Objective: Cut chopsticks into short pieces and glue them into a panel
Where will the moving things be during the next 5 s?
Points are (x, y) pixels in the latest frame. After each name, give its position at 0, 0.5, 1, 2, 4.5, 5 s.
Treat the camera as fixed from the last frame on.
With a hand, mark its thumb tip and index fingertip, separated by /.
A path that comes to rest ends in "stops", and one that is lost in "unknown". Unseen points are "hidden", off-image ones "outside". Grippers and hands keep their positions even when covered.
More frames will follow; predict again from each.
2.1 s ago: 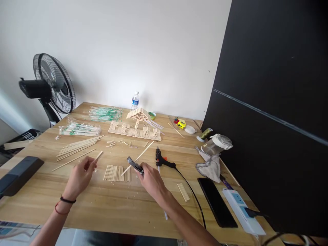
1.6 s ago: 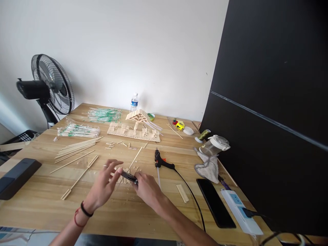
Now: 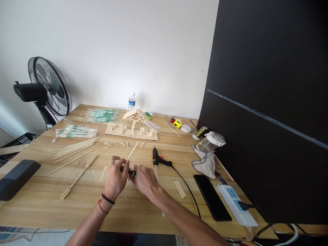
gray and black hand cutter: (130, 172) (130, 171) (140, 172) (142, 170) (148, 175) (148, 175)
wooden chopstick: (130, 155) (125, 154) (133, 171) (144, 188) (114, 147) (114, 147)
short chopstick piece: hidden hidden (129, 182) (103, 176) (103, 173) (103, 173)
left hand: (128, 161)/(129, 166) (123, 159)/(124, 164) (130, 182)/(128, 196) (97, 181)/(106, 165) unknown
right hand: (130, 174)/(134, 172) (131, 175)/(135, 171) (128, 171)/(127, 178) (140, 176)/(142, 179) unknown

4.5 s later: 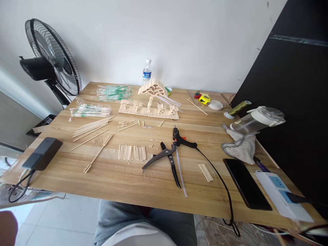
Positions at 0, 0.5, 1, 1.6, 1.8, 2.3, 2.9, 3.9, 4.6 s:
gray and black hand cutter: (165, 155) (165, 155) (165, 155) (165, 153) (165, 153) (169, 162) (178, 158) (176, 155) (174, 150)
chopstick measuring guide with short end pieces: (98, 153) (98, 153) (98, 153) (98, 153) (98, 153) (98, 153) (98, 153) (101, 150) (142, 175)
wooden chopstick: (128, 126) (128, 126) (128, 126) (127, 127) (127, 130) (162, 170) (151, 161) (163, 162) (158, 158)

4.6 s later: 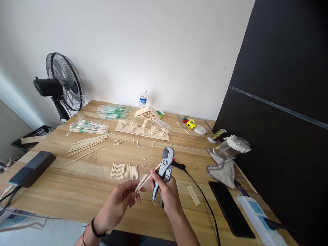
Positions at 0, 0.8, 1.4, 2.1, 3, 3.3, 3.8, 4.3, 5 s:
gray and black hand cutter: (164, 171) (160, 172) (159, 176) (146, 184) (148, 175) (143, 179) (141, 180) (164, 179) (173, 187)
chopstick measuring guide with short end pieces: (132, 195) (135, 194) (128, 185) (127, 191) (88, 171) stops
wooden chopstick: (149, 178) (148, 178) (139, 170) (144, 180) (141, 172) (139, 169) (135, 170) (146, 176) (156, 194)
short chopstick piece: hidden hidden hidden hidden hidden hidden hidden (142, 180) (115, 166)
left hand: (142, 190)/(146, 186) (144, 191)/(147, 189) (133, 181)/(135, 190) (132, 187)/(134, 198) (114, 156)/(114, 155) (144, 167)/(144, 174) (139, 164)/(139, 174) (147, 176)/(145, 188) (118, 166)/(121, 161)
right hand: (151, 168)/(152, 173) (149, 172)/(147, 174) (161, 179)/(156, 171) (156, 189)/(149, 179) (153, 179)/(154, 180) (148, 184)/(148, 179) (147, 184)/(147, 178) (152, 181)/(148, 182) (159, 185)/(157, 191)

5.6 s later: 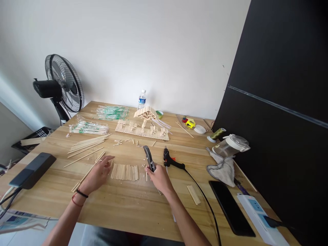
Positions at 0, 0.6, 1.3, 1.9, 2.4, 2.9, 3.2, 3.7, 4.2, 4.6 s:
gray and black hand cutter: (150, 160) (143, 159) (141, 167) (159, 170) (156, 178) (174, 180) (179, 178) (174, 179) (177, 180) (178, 179)
chopstick measuring guide with short end pieces: (89, 172) (89, 172) (89, 172) (89, 172) (89, 172) (95, 168) (134, 202) (139, 206) (144, 208) (146, 203)
wooden chopstick: (147, 176) (139, 174) hidden hidden hidden hidden hidden hidden hidden hidden
wooden chopstick: (84, 157) (84, 157) (84, 157) (85, 153) (140, 183) (158, 182) (162, 183) (158, 187) (160, 188) (162, 185)
left hand: (110, 167)/(115, 159) (112, 168)/(117, 162) (96, 159)/(100, 155) (82, 156)/(81, 156) (127, 178)/(126, 179) (105, 163)/(104, 163) (139, 202)/(138, 206) (141, 207)/(143, 206) (146, 212)/(148, 208) (148, 206)/(148, 203)
right hand: (146, 167)/(146, 170) (141, 167)/(139, 168) (141, 180)/(140, 174) (149, 170)/(149, 174) (143, 176)/(143, 182) (161, 176)/(163, 182) (166, 174)/(167, 179) (163, 176)/(163, 180) (164, 176)/(164, 180) (166, 174)/(164, 180)

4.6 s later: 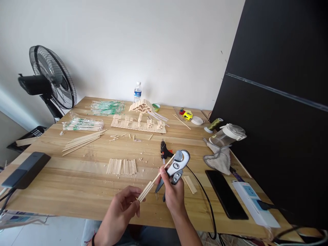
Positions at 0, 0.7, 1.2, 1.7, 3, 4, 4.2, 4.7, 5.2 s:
gray and black hand cutter: (173, 171) (165, 167) (142, 179) (139, 173) (136, 175) (168, 172) (167, 172) (170, 175) (169, 176)
chopstick measuring guide with short end pieces: (140, 197) (120, 178) (116, 188) (120, 181) (78, 169) stops
wooden chopstick: (157, 178) (140, 160) (147, 168) (141, 160) (135, 158) (153, 178) (152, 178) (156, 180) (155, 182)
short chopstick piece: hidden hidden hidden hidden hidden (104, 168) (104, 161) (105, 169) (106, 167)
left hand: (144, 199)/(145, 196) (131, 179)/(130, 180) (129, 183)/(131, 189) (126, 181)/(128, 182) (134, 162)/(136, 170) (104, 167)/(109, 163) (103, 158)/(106, 151) (103, 164)/(109, 155) (103, 171)/(110, 159)
right hand: (162, 167)/(160, 173) (156, 167)/(153, 167) (153, 178)/(143, 171) (147, 177)/(144, 173) (142, 180)/(142, 175) (155, 170)/(154, 176) (153, 172)/(153, 177) (157, 174)/(157, 179) (156, 175)/(157, 181)

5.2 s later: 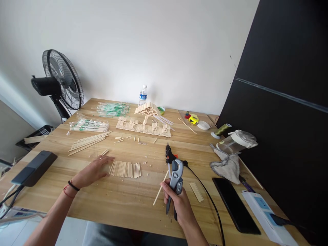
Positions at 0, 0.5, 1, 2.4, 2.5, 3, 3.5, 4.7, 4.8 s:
gray and black hand cutter: (175, 182) (175, 182) (172, 172) (160, 171) (161, 171) (174, 168) (153, 179) (150, 173) (147, 174)
chopstick measuring guide with short end pieces: (101, 156) (96, 161) (118, 176) (137, 186) (134, 184) (130, 182) (133, 185) (96, 163) (98, 161)
wooden chopstick: (161, 187) (161, 187) (157, 178) (148, 176) (144, 174) (140, 170) (146, 173) (144, 171) (141, 172)
left hand: (107, 172)/(115, 161) (103, 158)/(102, 154) (122, 173)/(120, 173) (143, 184)/(139, 197) (139, 181)/(136, 195) (136, 179)/(134, 193) (139, 183)/(134, 199) (100, 154)/(98, 155) (104, 156)/(105, 157)
right hand: (162, 181)/(162, 187) (162, 180)/(163, 185) (159, 173)/(158, 175) (146, 174)/(145, 176) (151, 172)/(148, 178) (166, 168)/(160, 174) (157, 183)/(151, 175) (156, 178)/(155, 177) (154, 180)/(153, 178)

